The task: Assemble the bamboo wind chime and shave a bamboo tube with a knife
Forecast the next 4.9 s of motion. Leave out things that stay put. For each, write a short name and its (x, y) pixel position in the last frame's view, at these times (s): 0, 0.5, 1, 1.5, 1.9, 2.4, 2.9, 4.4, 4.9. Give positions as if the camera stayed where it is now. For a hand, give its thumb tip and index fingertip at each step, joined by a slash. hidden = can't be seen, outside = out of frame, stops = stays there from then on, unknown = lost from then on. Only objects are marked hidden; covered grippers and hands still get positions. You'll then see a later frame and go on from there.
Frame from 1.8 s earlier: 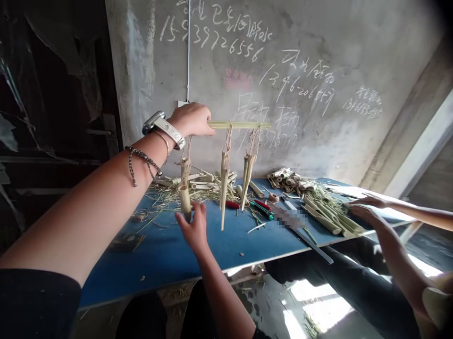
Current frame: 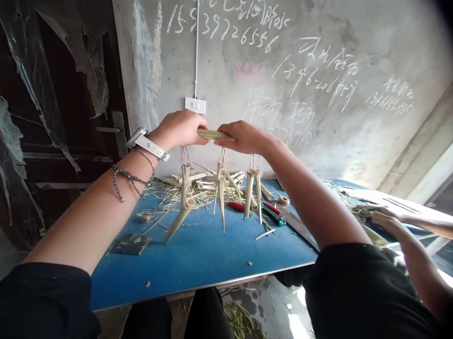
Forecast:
bamboo wind chime: (220, 176) (218, 169) (209, 167) (213, 167) (212, 175) (209, 168) (218, 161) (222, 170) (254, 169)
left hand: (208, 141)/(204, 137) (177, 149)/(151, 118) (216, 186)/(223, 176) (223, 203)/(230, 198) (208, 226)/(210, 227) (195, 218)/(187, 206) (190, 213)/(178, 200) (193, 209)/(191, 202) (189, 210)/(186, 201)
right hand: (219, 140)/(221, 140) (216, 129)/(223, 132) (206, 127)/(214, 131) (205, 132)/(213, 139) (210, 143)/(218, 145) (213, 135)/(218, 136) (218, 130)/(224, 128) (227, 139)/(234, 138) (251, 139)/(263, 135)

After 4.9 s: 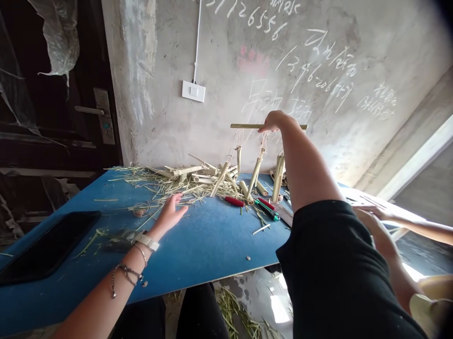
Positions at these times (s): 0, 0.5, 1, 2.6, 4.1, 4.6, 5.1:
bamboo wind chime: (258, 165) (231, 167) (214, 169) (217, 173) stops
pale green bamboo tube: (260, 187) (260, 187) (260, 187) hidden (211, 198) (215, 198) (216, 201)
left hand: (187, 206)/(183, 196) (192, 232)/(196, 224) (191, 237)/(197, 227) (194, 234)/(200, 225) (205, 215)/(203, 208) (205, 220)/(204, 213) (209, 224)/(207, 217)

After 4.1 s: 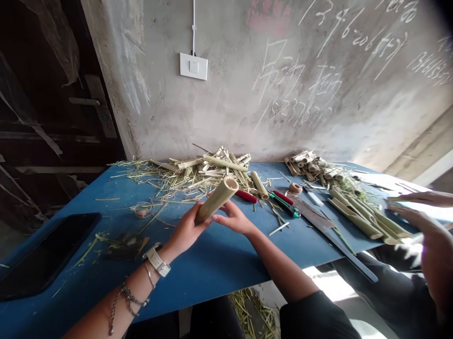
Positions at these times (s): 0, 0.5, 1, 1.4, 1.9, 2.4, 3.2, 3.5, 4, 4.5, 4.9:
pale green bamboo tube: (217, 200) (222, 199) (224, 202) (218, 217) (214, 219) (211, 222) (209, 202) (208, 202) (195, 192) (196, 200) (199, 204)
red-handled knife: (245, 196) (245, 196) (245, 196) (245, 196) (245, 196) (245, 196) (245, 194) (243, 185) (208, 213) (218, 213) (213, 205)
left hand: (212, 218)/(209, 208) (212, 223)/(211, 213) (217, 228)/(214, 218) (204, 231)/(208, 216) (206, 232)/(198, 230) (198, 241)/(198, 234) (199, 227)/(207, 214) (198, 225)/(207, 212) (186, 211)/(195, 208) (194, 228)/(200, 213) (198, 229)/(201, 215)
right hand: (211, 218)/(206, 199) (216, 208)/(213, 202) (233, 185)/(230, 186) (238, 188)/(239, 186) (246, 191)/(244, 190) (274, 193)/(270, 191) (248, 198)/(247, 192) (242, 190)/(243, 181) (213, 220)/(204, 202) (214, 215)/(211, 210) (210, 212)/(215, 207)

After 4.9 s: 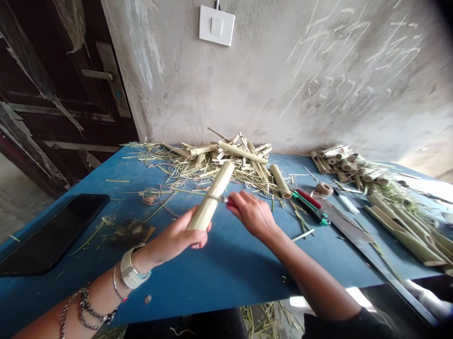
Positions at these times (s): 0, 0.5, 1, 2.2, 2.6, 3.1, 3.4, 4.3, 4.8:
pale green bamboo tube: (211, 198) (217, 198) (239, 233) (194, 215) (191, 222) (191, 222) (196, 215) (205, 204) (210, 224)
red-handled knife: (226, 200) (279, 174) hidden (273, 206) stops
dark sandpaper piece: (130, 234) (130, 234) (130, 234) (125, 213) (218, 194) (226, 197) (228, 196) (210, 213) (237, 196)
left hand: (209, 231)/(213, 212) (222, 244)/(222, 225) (214, 293)/(220, 248) (168, 256)/(171, 234) (84, 227)/(68, 211) (91, 218)/(71, 195) (185, 242)/(184, 206) (192, 205)/(206, 212) (198, 214)/(215, 233)
right hand: (223, 209)/(228, 203) (272, 174)/(272, 174) (261, 187)/(260, 183) (128, 221)/(120, 204) (211, 193)/(209, 182) (219, 197)/(218, 186) (228, 194)/(227, 176) (227, 219)/(205, 202) (235, 217)/(215, 204)

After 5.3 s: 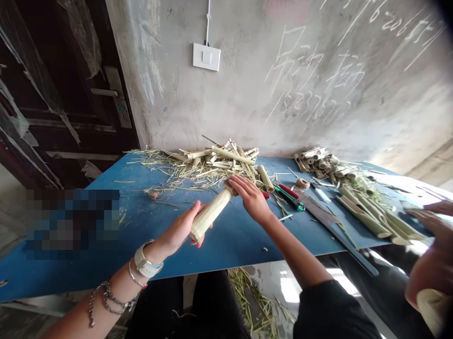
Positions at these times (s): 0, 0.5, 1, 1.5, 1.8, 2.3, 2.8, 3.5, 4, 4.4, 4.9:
pale green bamboo tube: (212, 212) (208, 202) (208, 236) (204, 241) (209, 236) (198, 224) (206, 239) (201, 241) (207, 276) (210, 267) (187, 222)
dark sandpaper piece: (231, 188) (261, 185) (226, 206) (220, 216) (260, 181) (245, 204) (204, 275) (187, 302) (268, 189) (264, 229) (245, 256)
left hand: (202, 201)/(215, 216) (202, 214)/(210, 213) (205, 228)/(209, 249) (196, 235)/(203, 262) (195, 238)/(208, 260) (194, 236)/(205, 235) (196, 251)/(202, 266) (186, 248)/(200, 261) (191, 271)/(212, 279) (199, 280)/(207, 254) (216, 230)/(204, 210)
right hand: (225, 207)/(211, 197) (268, 192)/(261, 179) (233, 213)/(219, 198) (227, 222)/(210, 209) (264, 192)/(252, 178) (257, 216)/(247, 202) (210, 260)/(189, 247) (208, 254)/(187, 249) (270, 191)/(261, 178) (259, 243)/(251, 217) (243, 256)/(233, 233)

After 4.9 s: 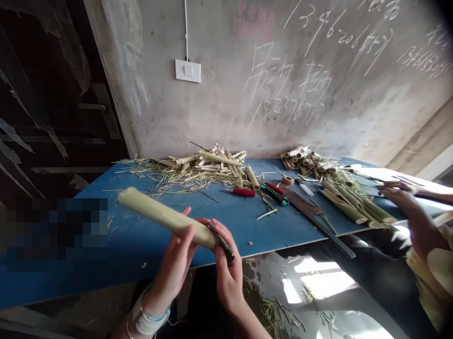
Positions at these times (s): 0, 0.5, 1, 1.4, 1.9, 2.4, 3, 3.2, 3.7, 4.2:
pale green bamboo tube: (170, 218) (185, 269) (173, 295) (183, 303) (190, 302) (179, 280) (197, 203) (206, 205) (204, 209) (231, 209)
dark sandpaper piece: (223, 243) (195, 285) (211, 218) (221, 210) (230, 203) (236, 198) (226, 195) (233, 195) (233, 197) (237, 204)
left hand: (194, 221)/(187, 207) (186, 295)/(195, 245) (172, 338)/(190, 268) outside/(198, 303) outside/(194, 320) (181, 309)/(191, 287) (191, 210)/(198, 194) (204, 209)/(203, 193) (194, 230)/(196, 201) (184, 237)/(196, 214)
right hand: (222, 244)/(212, 224) (199, 263)/(176, 255) (224, 216)/(209, 198) (221, 235)/(201, 224) (241, 207)/(227, 191) (246, 199)/(229, 187) (235, 197)/(223, 192) (240, 193)/(231, 193) (239, 200)/(232, 193) (234, 200)/(231, 190)

